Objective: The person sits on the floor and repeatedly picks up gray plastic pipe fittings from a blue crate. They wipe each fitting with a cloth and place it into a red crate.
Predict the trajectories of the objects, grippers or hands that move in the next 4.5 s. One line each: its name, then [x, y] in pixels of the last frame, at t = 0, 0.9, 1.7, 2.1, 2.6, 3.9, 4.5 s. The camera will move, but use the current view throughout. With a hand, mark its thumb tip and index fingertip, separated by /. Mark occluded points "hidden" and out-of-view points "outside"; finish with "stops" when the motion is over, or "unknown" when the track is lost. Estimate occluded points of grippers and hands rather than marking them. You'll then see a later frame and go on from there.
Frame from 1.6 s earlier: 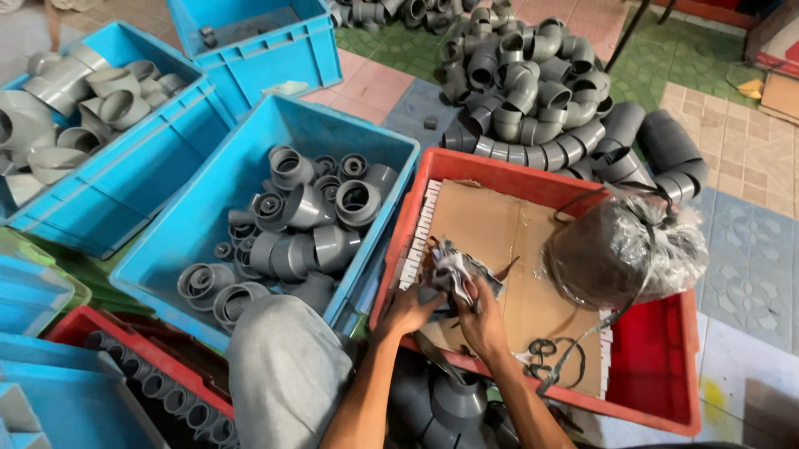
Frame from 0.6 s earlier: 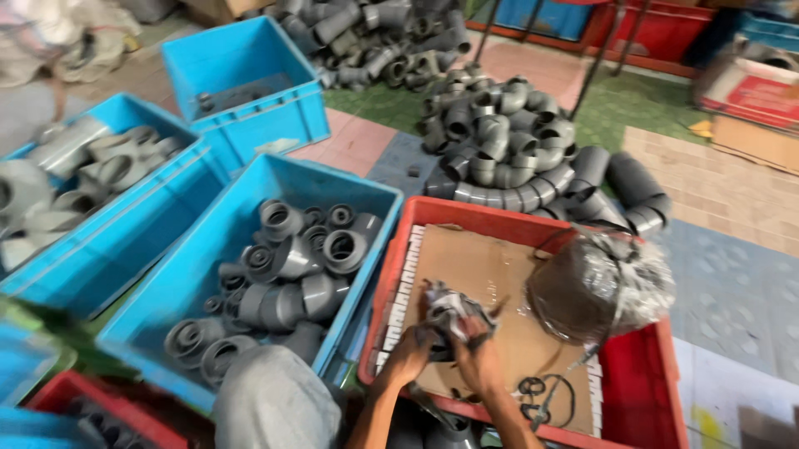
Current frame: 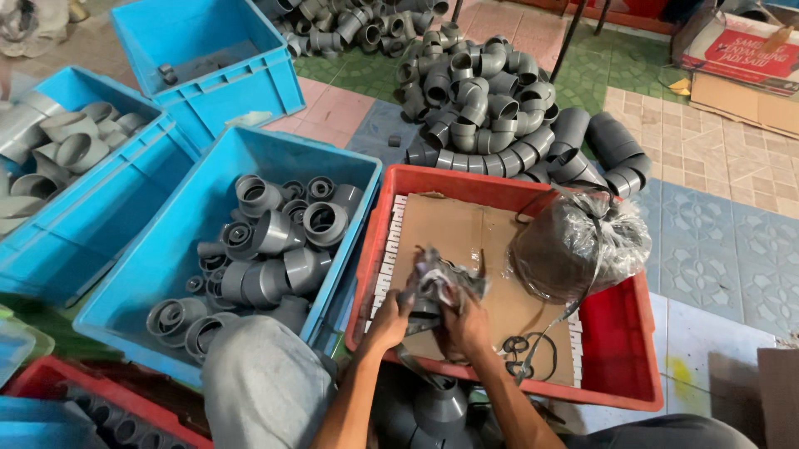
gray plastic pipe reducer fitting: [422, 309] [415, 295] [421, 298] [407, 296] [403, 302] [412, 301] [410, 298]
ragged gray wiping cloth: [447, 281] [454, 280] [451, 276] [434, 271] [430, 273] [447, 273] [439, 272]
left hand: [414, 295]/[401, 296] [426, 300]/[406, 285] [430, 300]/[394, 285] [426, 300]/[392, 296] [418, 305]/[403, 298] [410, 299]/[390, 302] [425, 286]/[409, 289]
right hand: [439, 302]/[452, 289] [464, 305]/[453, 286] [450, 286]/[449, 301] [445, 280]/[437, 287] [418, 293]/[431, 292] [439, 295]/[450, 293] [428, 291]/[439, 294]

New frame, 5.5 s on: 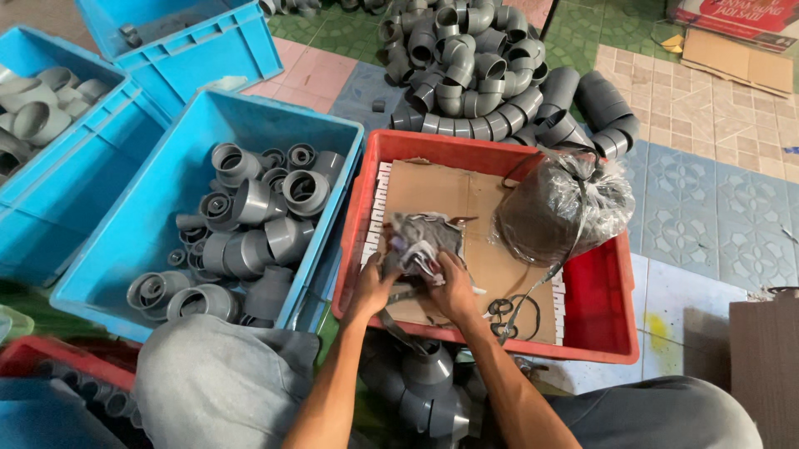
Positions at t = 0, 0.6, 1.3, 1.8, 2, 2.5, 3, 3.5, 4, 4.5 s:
gray plastic pipe reducer fitting: [393, 266] [408, 255] [401, 259] [407, 252] [406, 256] [417, 262] [402, 262] [395, 256] [395, 261] [398, 263]
ragged gray wiping cloth: [427, 242] [455, 244] [434, 238] [438, 235] [442, 238] [446, 235] [428, 236] [428, 237] [439, 239] [463, 226]
long narrow gray strap: [387, 319] [387, 319] [387, 319] [387, 319] [387, 319] [387, 319] [387, 319] [387, 319] [387, 319] [413, 286]
left hand: [404, 265]/[381, 253] [408, 249]/[379, 253] [410, 262]/[394, 274] [419, 253]/[392, 266] [406, 254]/[389, 263] [426, 277]/[395, 258] [426, 276]/[393, 252] [403, 255]/[379, 261] [376, 271]/[405, 240] [397, 296]/[394, 235]
right hand: [421, 273]/[437, 270] [448, 276]/[459, 271] [421, 252]/[432, 255] [436, 265]/[446, 258] [428, 252]/[437, 261] [437, 251]/[450, 262] [426, 246]/[437, 269] [422, 279]/[440, 273] [452, 282]/[447, 264] [459, 292]/[461, 279]

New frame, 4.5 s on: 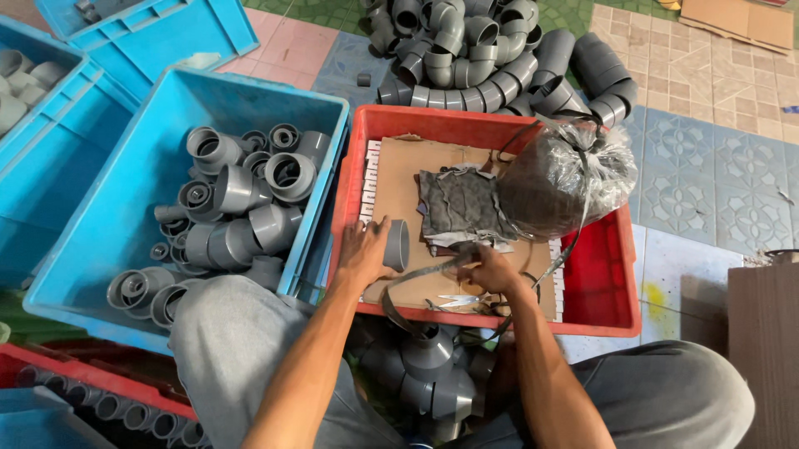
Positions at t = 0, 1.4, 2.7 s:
long narrow gray strap: [412, 276] [455, 289] [469, 300]
right hand: [458, 273]/[459, 259] [465, 227]/[460, 228] [446, 258]/[454, 254]

